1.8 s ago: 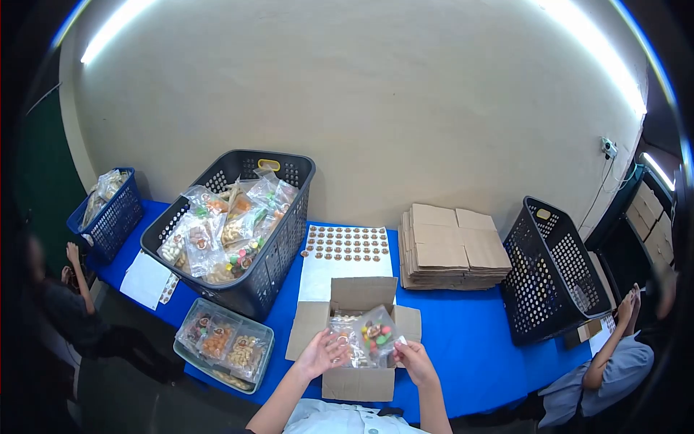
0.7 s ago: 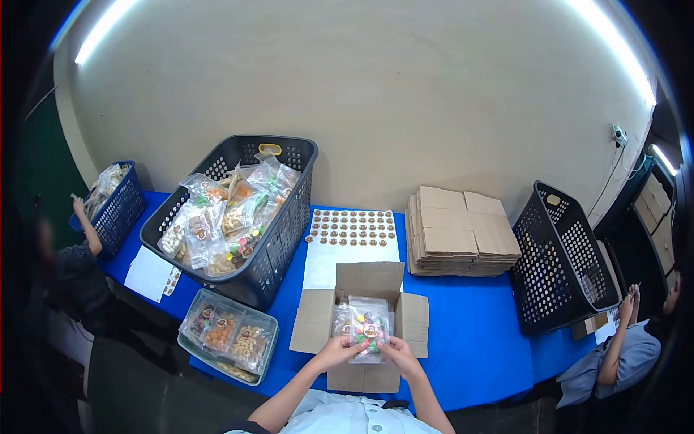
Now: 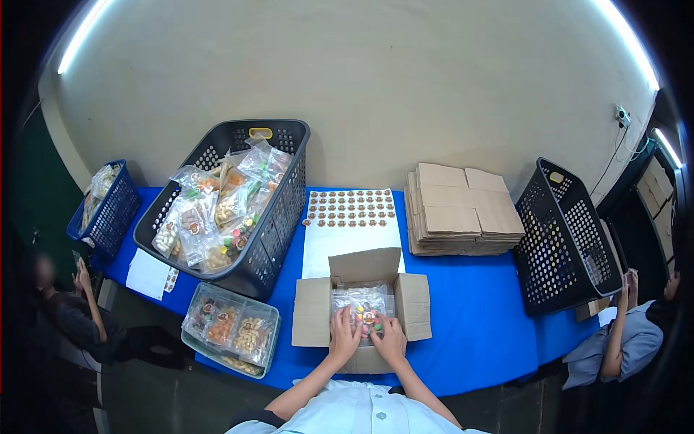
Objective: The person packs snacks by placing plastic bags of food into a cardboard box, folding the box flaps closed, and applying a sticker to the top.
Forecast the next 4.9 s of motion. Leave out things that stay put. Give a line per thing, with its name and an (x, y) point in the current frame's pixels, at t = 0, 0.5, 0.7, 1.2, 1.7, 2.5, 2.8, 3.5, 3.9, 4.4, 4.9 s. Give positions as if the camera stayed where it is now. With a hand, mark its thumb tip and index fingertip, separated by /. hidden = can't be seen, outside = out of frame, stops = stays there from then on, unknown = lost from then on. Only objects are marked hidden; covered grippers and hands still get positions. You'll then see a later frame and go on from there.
clear bag of colorful candies: (368, 315) (366, 310) (369, 307) (373, 298) (372, 289) (362, 290) stops
clear bag of brown biscuits: (195, 227) (195, 227) (195, 227) (195, 227) (195, 227) (195, 227) (195, 227) (195, 227) (220, 225) (340, 358) (314, 350)
left hand: (361, 324)/(350, 310) (363, 321)/(358, 307) (364, 316)/(359, 302) (363, 309)/(358, 297) (362, 305)/(362, 299) (326, 329)/(326, 325) (306, 339)/(306, 334) (304, 340)/(304, 336) (306, 340)/(306, 337) (301, 335)/(302, 335) (330, 384)/(325, 361)
right hand: (373, 332)/(380, 316) (369, 327)/(378, 314) (371, 322)/(381, 308) (379, 318)/(380, 312) (378, 312)/(381, 316) (378, 311)/(381, 314) (379, 293)/(376, 299) (203, 237)/(209, 215) (241, 230)/(240, 219) (351, 372)/(356, 364) (320, 376)/(319, 359)

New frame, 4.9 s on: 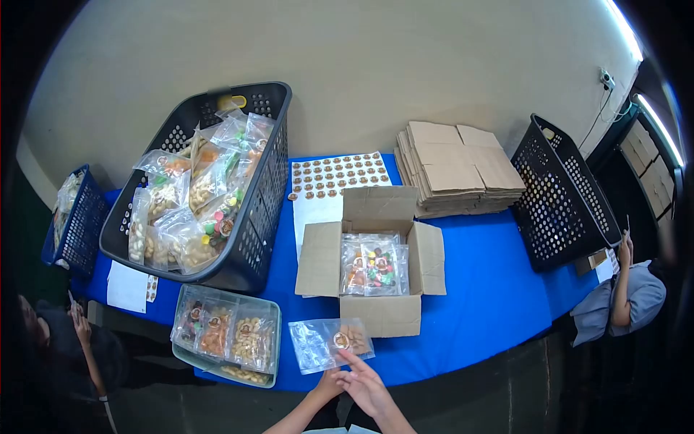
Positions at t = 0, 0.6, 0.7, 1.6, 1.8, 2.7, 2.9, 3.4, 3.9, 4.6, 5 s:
clear bag of brown biscuits: (331, 343) (368, 244) (371, 238) (375, 246) (373, 246) (373, 252) (373, 252) (378, 254) (378, 255) (376, 253) (373, 252)
left hand: (354, 377)/(344, 352) (366, 270)/(368, 258) (368, 258)/(369, 250) (370, 253)/(372, 253) (370, 254)/(371, 256) (367, 257)/(370, 264) (367, 256)/(371, 263) (374, 261)/(374, 263) (370, 260)/(369, 266) (369, 256)/(369, 264) (368, 254)/(370, 263)
right hand: (351, 374)/(342, 352) (387, 251)/(392, 241) (380, 247)/(380, 239) (382, 247)/(382, 250) (380, 249)/(379, 249) (379, 255)/(379, 254) (380, 252)/(380, 255) (382, 252)/(383, 254) (379, 255)/(380, 259) (379, 251)/(380, 255) (378, 249)/(375, 251)

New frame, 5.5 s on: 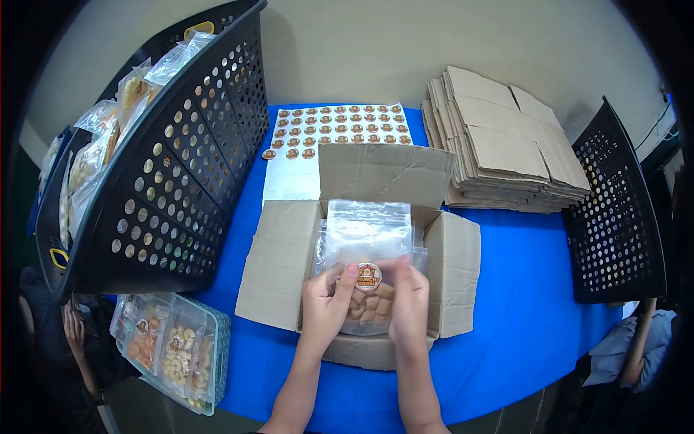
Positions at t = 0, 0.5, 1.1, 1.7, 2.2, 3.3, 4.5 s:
clear bag of brown biscuits: (368, 268) (382, 286) (354, 316) (359, 342) (322, 395) outside outside
left hand: (353, 265)/(354, 285) (360, 282)/(365, 269) (329, 268)/(333, 275) (377, 305)/(381, 297) (324, 392)/(316, 392) outside outside
right hand: (397, 258)/(374, 262) (408, 270)/(405, 268) (380, 298)/(374, 281) (382, 308)/(392, 308) (329, 414)/(343, 409) unknown

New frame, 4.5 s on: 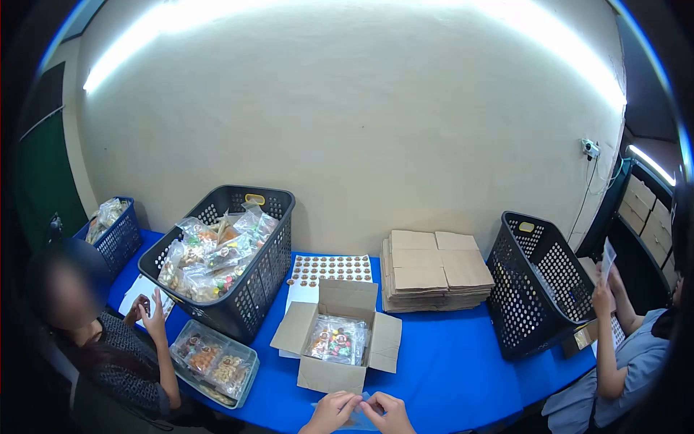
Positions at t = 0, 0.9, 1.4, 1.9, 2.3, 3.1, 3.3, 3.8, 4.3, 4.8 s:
clear bag of brown biscuits: (356, 413) (295, 386) (309, 359) (303, 357) (342, 345) (360, 341) (359, 341) (356, 343) (349, 353) (350, 362)
cardboard box: (338, 339) (338, 339) (338, 339) (338, 339) (338, 339) (338, 339) (338, 339) (338, 339) (338, 339) (334, 359)
left hand: (359, 399)/(357, 402) (281, 357)/(285, 368) (309, 379)/(302, 354) (294, 362)/(302, 371) (331, 361)/(335, 368) (340, 354)/(338, 339) (340, 355)/(337, 342) (339, 362)/(336, 347) (329, 372)/(330, 356) (287, 382)/(275, 362)
right hand: (364, 405)/(369, 404) (297, 397)/(308, 399) (301, 364)/(300, 361) (306, 378)/(304, 386) (353, 366)/(346, 375) (363, 367)/(370, 377) (367, 365)/(375, 376) (349, 356)/(354, 345) (346, 369)/(347, 361) (358, 384)/(384, 374)

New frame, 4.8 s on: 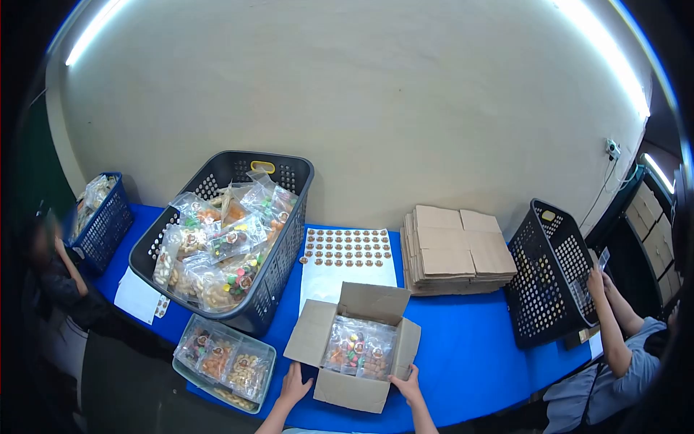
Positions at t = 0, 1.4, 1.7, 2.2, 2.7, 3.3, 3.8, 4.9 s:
cardboard box: (357, 348) (359, 389) (361, 393) (358, 378) (359, 378) (353, 376) (353, 376) (352, 370)
left hand: (311, 380)/(297, 359) (342, 370)/(350, 355) (358, 397)/(369, 367) (368, 368)/(368, 356) (364, 364)/(364, 356) (364, 364)/(365, 355) (366, 372)/(368, 365) (347, 348)/(347, 339)
right hand: (387, 378)/(410, 364) (319, 411)/(331, 398) (354, 405)/(360, 397) (398, 372)/(395, 354) (400, 376)/(387, 368) (354, 386)/(369, 367) (349, 394)/(364, 373) (371, 363)/(379, 352)

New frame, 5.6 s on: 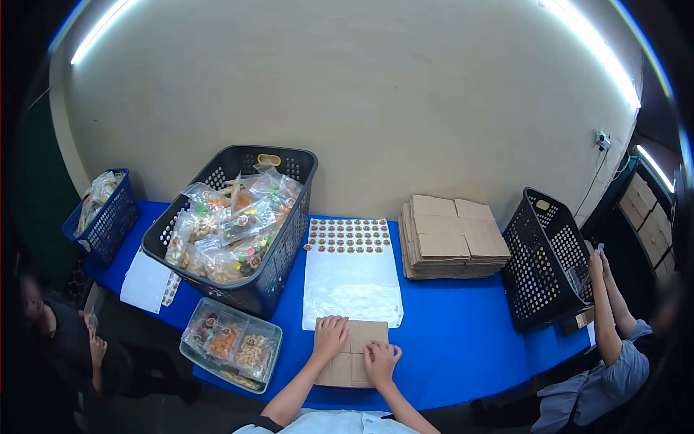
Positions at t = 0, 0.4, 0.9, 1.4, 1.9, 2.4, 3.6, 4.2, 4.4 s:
round brown logo sticker: (378, 250) (378, 250) (378, 250) (379, 248) (383, 302) (377, 354) (352, 367) stops
left hand: (348, 329)/(346, 319) (348, 324)/(345, 315) (349, 321)/(345, 312) (351, 321)/(346, 311) (349, 323)/(345, 315) (350, 335)/(347, 325) (343, 362)/(341, 348) (350, 365)/(342, 347) (350, 365)/(342, 348)
right hand: (363, 353)/(371, 345) (370, 309)/(373, 305) (369, 254)/(382, 244) (379, 247)/(380, 247) (387, 300)/(387, 301) (374, 356)/(378, 355) (356, 365)/(360, 364) stops

